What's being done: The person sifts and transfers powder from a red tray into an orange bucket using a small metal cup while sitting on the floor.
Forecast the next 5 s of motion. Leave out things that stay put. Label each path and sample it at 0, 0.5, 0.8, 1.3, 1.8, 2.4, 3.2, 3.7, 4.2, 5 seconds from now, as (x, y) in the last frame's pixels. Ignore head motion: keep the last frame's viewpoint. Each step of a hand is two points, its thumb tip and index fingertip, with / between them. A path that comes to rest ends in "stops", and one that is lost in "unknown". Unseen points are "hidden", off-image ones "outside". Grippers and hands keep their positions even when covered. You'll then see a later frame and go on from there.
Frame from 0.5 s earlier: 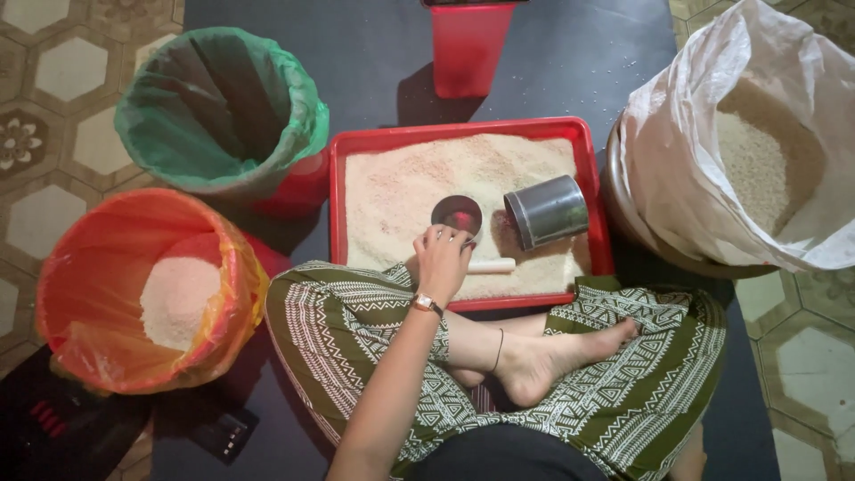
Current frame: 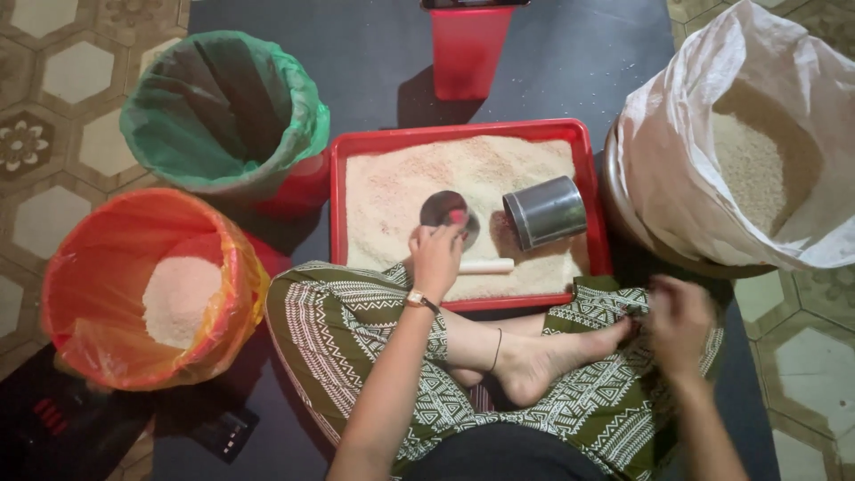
small steel cup: (449, 219) (438, 217) (439, 217) (438, 216) (439, 215) (439, 216) (439, 216) (438, 218) (416, 188) (431, 218)
large dark metal cup: (544, 212) (544, 212) (535, 210) (534, 208) (535, 209) (535, 209) (536, 209) (535, 209) (536, 206) (523, 198)
left hand: (459, 238)/(462, 230) (447, 233)/(440, 222) (449, 235)/(442, 222) (450, 234)/(441, 220) (455, 237)/(442, 221) (457, 238)/(441, 222) (458, 237)/(442, 220) (451, 235)/(442, 222) (427, 198)/(421, 189) (434, 218)/(422, 213)
right hand: (655, 295)/(660, 281) (549, 232)/(573, 219) (550, 231)/(580, 213) (546, 230)/(579, 212) (546, 230)/(579, 212) (547, 230)/(580, 211) (546, 230)/(580, 212) (543, 230)/(579, 210) (518, 238)/(569, 200) (491, 232)/(543, 185)

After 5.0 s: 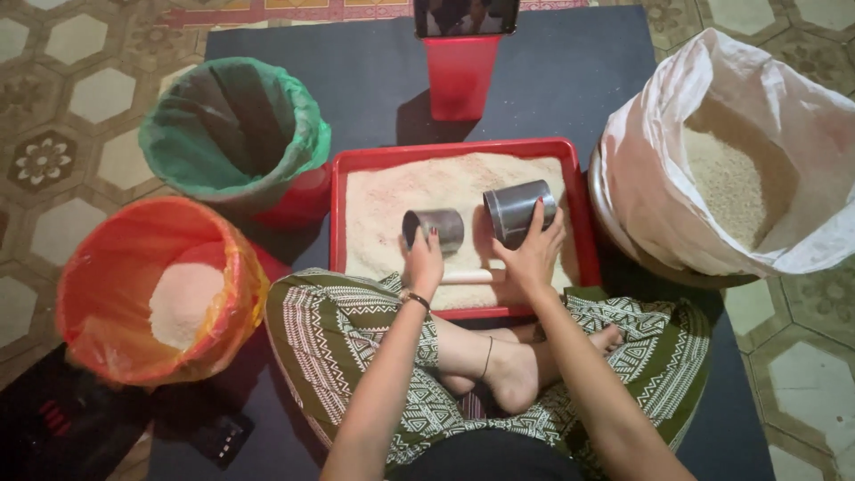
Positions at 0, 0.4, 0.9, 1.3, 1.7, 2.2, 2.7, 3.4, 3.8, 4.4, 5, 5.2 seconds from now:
small steel cup: (433, 230) (434, 230) (456, 221) (454, 220) (456, 222) (456, 222) (456, 222) (457, 219) (437, 212) (214, 230) (103, 273) (129, 254)
large dark metal cup: (520, 211) (506, 221) (519, 185) (493, 176) (497, 174) (538, 224) (537, 221) (536, 219) (551, 253) (529, 227) (521, 225) (521, 226)
short white rod: (465, 277) (465, 277) (465, 277) (465, 277) (469, 277) (459, 256) (458, 192) (447, 272) stops
left hand: (435, 231)/(425, 226) (440, 237)/(433, 228) (462, 244)/(464, 243) (456, 263)/(454, 241) (460, 280)/(453, 276) (455, 266)/(451, 252) (451, 205)/(450, 190) (466, 250)/(465, 232) (444, 231)/(444, 227) (210, 266)/(205, 259) (103, 308)/(117, 297) (133, 292)/(150, 269)
right hand: (490, 245)/(539, 200) (483, 244)/(529, 202) (497, 231)/(544, 175) (479, 228)/(505, 173) (487, 221)/(502, 176) (517, 260)/(551, 215) (514, 256)/(551, 214) (513, 255)/(550, 210) (559, 306)/(554, 247) (521, 269)/(536, 216) (508, 267)/(534, 219) (506, 267)/(533, 219)

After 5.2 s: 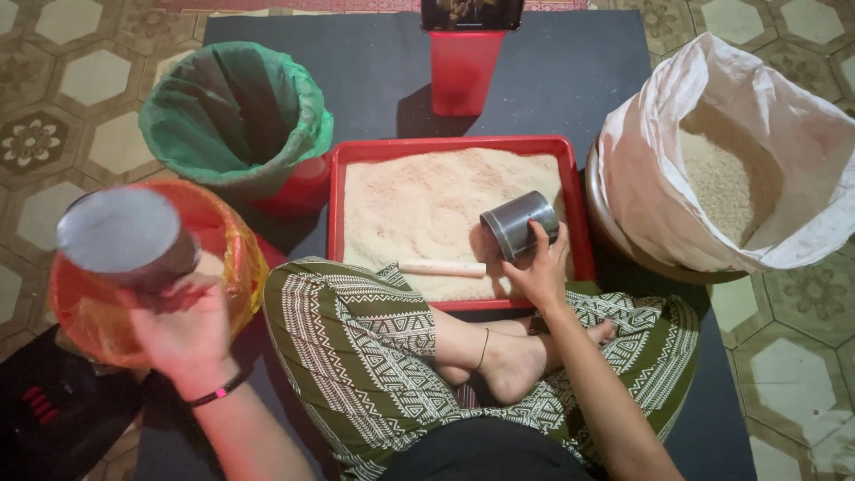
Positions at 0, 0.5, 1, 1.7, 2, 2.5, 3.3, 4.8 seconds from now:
small steel cup: (128, 242) (394, 187) (428, 223) stops
left hand: (131, 281)/(149, 259) (368, 195)/(373, 200) (423, 228)/(415, 233) stops

